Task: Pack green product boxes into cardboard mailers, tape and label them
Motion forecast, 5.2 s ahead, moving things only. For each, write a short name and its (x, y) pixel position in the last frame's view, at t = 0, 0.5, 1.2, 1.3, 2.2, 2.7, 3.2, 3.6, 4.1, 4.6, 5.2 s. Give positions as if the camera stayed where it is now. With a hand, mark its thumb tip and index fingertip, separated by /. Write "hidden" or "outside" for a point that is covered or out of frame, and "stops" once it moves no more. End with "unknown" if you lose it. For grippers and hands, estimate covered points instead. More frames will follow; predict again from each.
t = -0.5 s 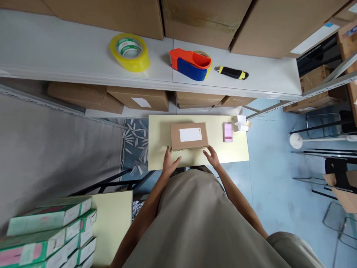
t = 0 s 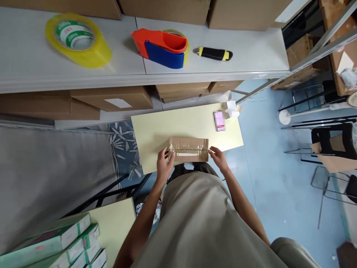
cardboard mailer with white label: (189, 149) (216, 145) (252, 148) (242, 144) (229, 130) (229, 130) hidden hidden hidden hidden hidden
left hand: (173, 152)/(168, 147) (210, 148)/(203, 140) (254, 146)/(253, 141) (244, 141)/(242, 135) (233, 138)/(229, 132) (247, 141)/(246, 143) (171, 190)/(172, 184) outside outside outside outside
right hand: (208, 150)/(208, 147) (231, 151)/(227, 157) (258, 158)/(253, 160) (251, 150)/(244, 152) (228, 145)/(226, 146) (247, 135)/(243, 137) (187, 160)/(186, 156) outside/(100, 257) outside outside outside

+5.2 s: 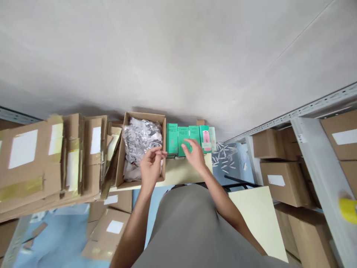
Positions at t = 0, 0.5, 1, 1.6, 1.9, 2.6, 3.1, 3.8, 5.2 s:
green product box with pink picture: (205, 138) (206, 137) (222, 156) (288, 227) (301, 243) (296, 241) (306, 256) (307, 263) (304, 262)
left hand: (162, 150)/(163, 150) (177, 161)/(175, 157) (206, 172)/(202, 166) (275, 213)/(262, 208) (292, 235)/(285, 224) (296, 258)/(284, 231) (293, 264)/(281, 236) outside/(287, 243) (278, 244)/(274, 238)
right hand: (182, 145)/(182, 140) (203, 149)/(207, 140) (221, 168)/(227, 162) (287, 245)/(286, 235) (304, 264)/(300, 252) outside/(345, 247) outside/(332, 247) outside/(324, 256) outside/(325, 261)

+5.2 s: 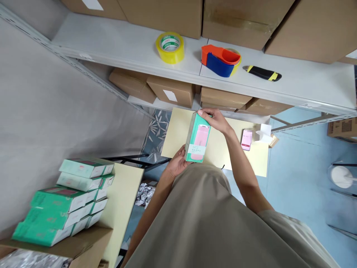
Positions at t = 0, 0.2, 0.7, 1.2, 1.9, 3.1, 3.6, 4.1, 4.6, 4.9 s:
green product box with pink picture: (197, 138) (197, 138) (197, 134) (198, 136) (192, 132) (189, 133) (184, 134) (183, 145) (175, 130) (176, 129)
left hand: (186, 150)/(187, 146) (187, 151)/(188, 146) (194, 149)/(188, 146) (195, 153)/(191, 148) (193, 150)/(184, 144) (191, 150)/(182, 141) (178, 145)/(184, 141) (176, 152)/(181, 150) (168, 133)/(170, 135) (169, 143)/(167, 145)
right hand: (197, 112)/(198, 120) (198, 114)/(197, 121) (201, 113)/(198, 117) (205, 116)/(198, 115) (190, 121)/(196, 112) (198, 112)/(196, 118) (194, 114)/(195, 120) (186, 134)/(188, 132) (176, 119)/(177, 116) unknown

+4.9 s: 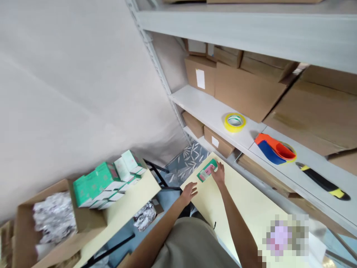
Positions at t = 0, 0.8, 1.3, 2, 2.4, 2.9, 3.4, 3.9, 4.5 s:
cardboard mailer with yellowish tape strips: hidden outside outside outside outside (69, 262) (213, 221) (233, 214) (232, 216)
left hand: (195, 182)/(192, 182) (112, 223)/(119, 219) outside outside outside (70, 247)/(89, 238) (196, 198)/(199, 192) (214, 200)/(215, 193) (216, 223)/(221, 202)

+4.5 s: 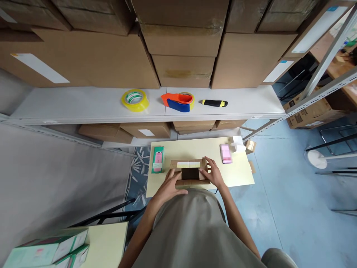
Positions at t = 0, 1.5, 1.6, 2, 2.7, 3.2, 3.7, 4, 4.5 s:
orange and blue tape dispenser: (178, 102) (178, 102) (178, 102) (178, 102) (178, 102) (178, 102) (178, 102) (176, 102) (183, 132)
left hand: (187, 189)/(183, 172) (177, 170)/(174, 165) (178, 170)/(178, 165) (176, 169)/(180, 165) (173, 163)/(174, 163) (175, 178)/(175, 171) (176, 164)/(172, 158) (171, 129)/(169, 122) (174, 165)/(175, 160)
right hand: (201, 168)/(203, 157) (205, 165)/(203, 160) (205, 164)/(201, 161) (205, 163)/(198, 163) (199, 158)/(197, 159) (199, 172)/(199, 166) (196, 154)/(196, 145) (178, 109)/(178, 100) (179, 141)/(181, 135)

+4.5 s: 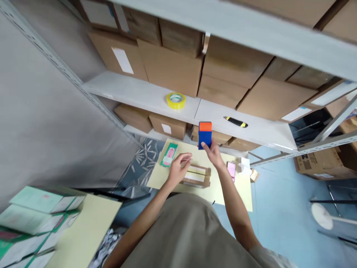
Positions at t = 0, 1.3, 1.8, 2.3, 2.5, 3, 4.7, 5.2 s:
orange and blue tape dispenser: (205, 136) (196, 180) (201, 185) (198, 172) (197, 173) (196, 177) hidden (221, 186)
left hand: (192, 159)/(192, 156) (193, 167)/(191, 169) (187, 172)/(186, 175) (177, 166)/(176, 169) (177, 167)/(176, 171) (181, 172)/(179, 171) stops
right hand: (201, 141)/(202, 138) (197, 189)/(198, 185) (202, 186)/(206, 190) (195, 172)/(204, 176) (193, 174)/(202, 177) (193, 177)/(199, 181) unknown

